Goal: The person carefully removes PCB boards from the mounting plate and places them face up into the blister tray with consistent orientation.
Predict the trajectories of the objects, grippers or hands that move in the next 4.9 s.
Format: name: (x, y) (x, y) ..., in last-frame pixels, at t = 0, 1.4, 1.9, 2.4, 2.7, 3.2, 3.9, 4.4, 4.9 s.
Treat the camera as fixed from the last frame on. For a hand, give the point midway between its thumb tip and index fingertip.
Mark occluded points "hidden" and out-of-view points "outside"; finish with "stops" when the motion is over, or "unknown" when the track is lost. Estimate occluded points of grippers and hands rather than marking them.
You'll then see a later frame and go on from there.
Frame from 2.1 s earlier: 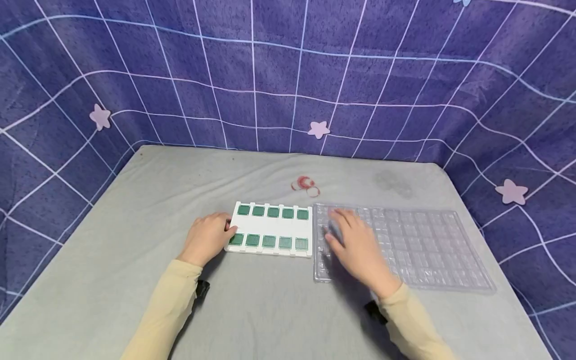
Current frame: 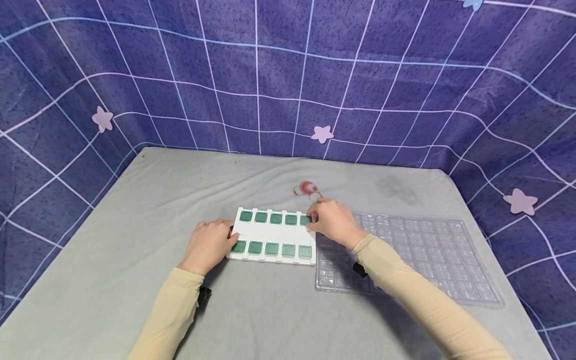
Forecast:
small green square PCB: (306, 220) (326, 214) stops
right hand: (300, 222) (322, 216) (321, 220) (321, 219) (322, 219) (323, 215) (312, 216) (290, 219) (286, 222)

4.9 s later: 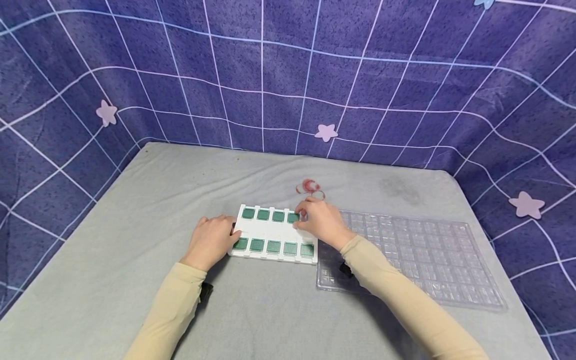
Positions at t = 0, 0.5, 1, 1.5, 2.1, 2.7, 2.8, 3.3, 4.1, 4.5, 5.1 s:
small green square PCB: (293, 218) (293, 218) (294, 217) (294, 215) (302, 215) (331, 209) (336, 209) (344, 214) stops
right hand: (288, 220) (289, 220) (289, 218) (289, 217) (298, 215) (329, 211) (333, 211) (342, 215) stops

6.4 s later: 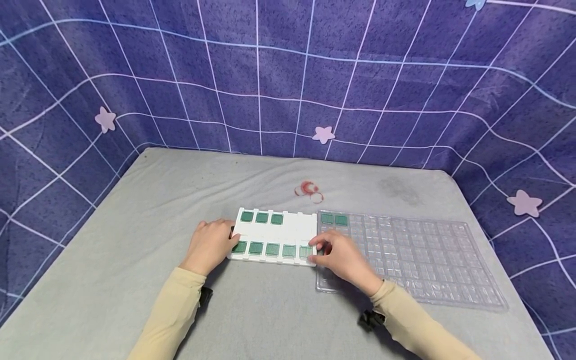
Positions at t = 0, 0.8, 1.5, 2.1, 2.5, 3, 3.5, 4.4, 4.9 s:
small green square PCB: (306, 252) (306, 252) (306, 252) (308, 249) (312, 245) (325, 238) (342, 228) (356, 220) (356, 221)
right hand: (304, 254) (303, 255) (304, 255) (305, 252) (310, 247) (322, 241) (338, 230) (353, 222) (352, 222)

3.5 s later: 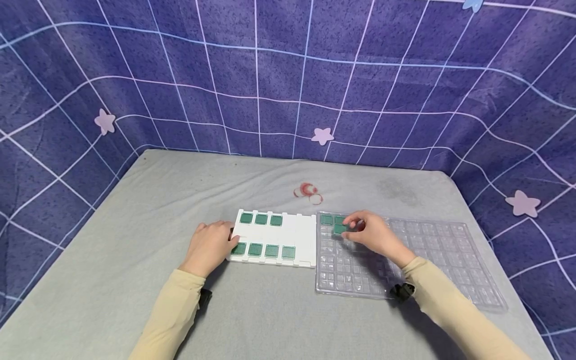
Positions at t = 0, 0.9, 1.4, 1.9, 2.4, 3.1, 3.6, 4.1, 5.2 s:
small green square PCB: (341, 229) (355, 221) stops
right hand: (338, 231) (352, 223) (351, 223) (351, 223) (351, 223) (350, 222) (329, 226) (296, 246) (286, 254)

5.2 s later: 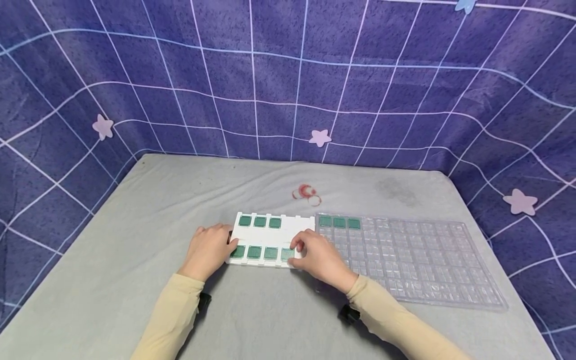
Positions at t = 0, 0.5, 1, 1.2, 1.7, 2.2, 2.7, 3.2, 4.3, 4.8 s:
small green square PCB: (287, 254) (287, 254) (287, 253) (289, 250) (298, 242) (312, 233) (322, 233) stops
right hand: (285, 256) (284, 256) (284, 254) (287, 253) (296, 243) (310, 236) (319, 235) (323, 234) (323, 234) (315, 235)

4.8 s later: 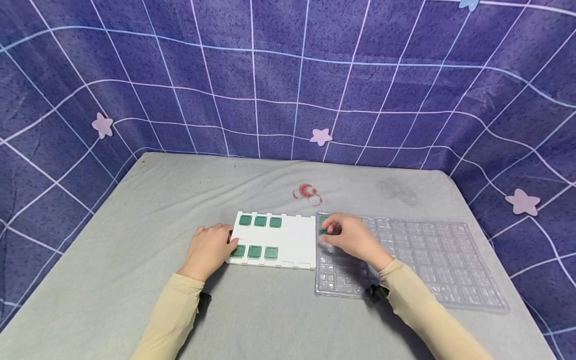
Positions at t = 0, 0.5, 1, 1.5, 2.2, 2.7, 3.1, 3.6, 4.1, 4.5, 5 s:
small green square PCB: (271, 253) (271, 253) (271, 253) (271, 253) (272, 252) (272, 252) (272, 253) (272, 252) (276, 249) (285, 245) (304, 240)
right hand: (315, 235) (285, 248) (271, 254) (268, 254) (269, 254) (269, 254) (268, 253) (269, 252) (273, 250) (282, 247) (301, 243)

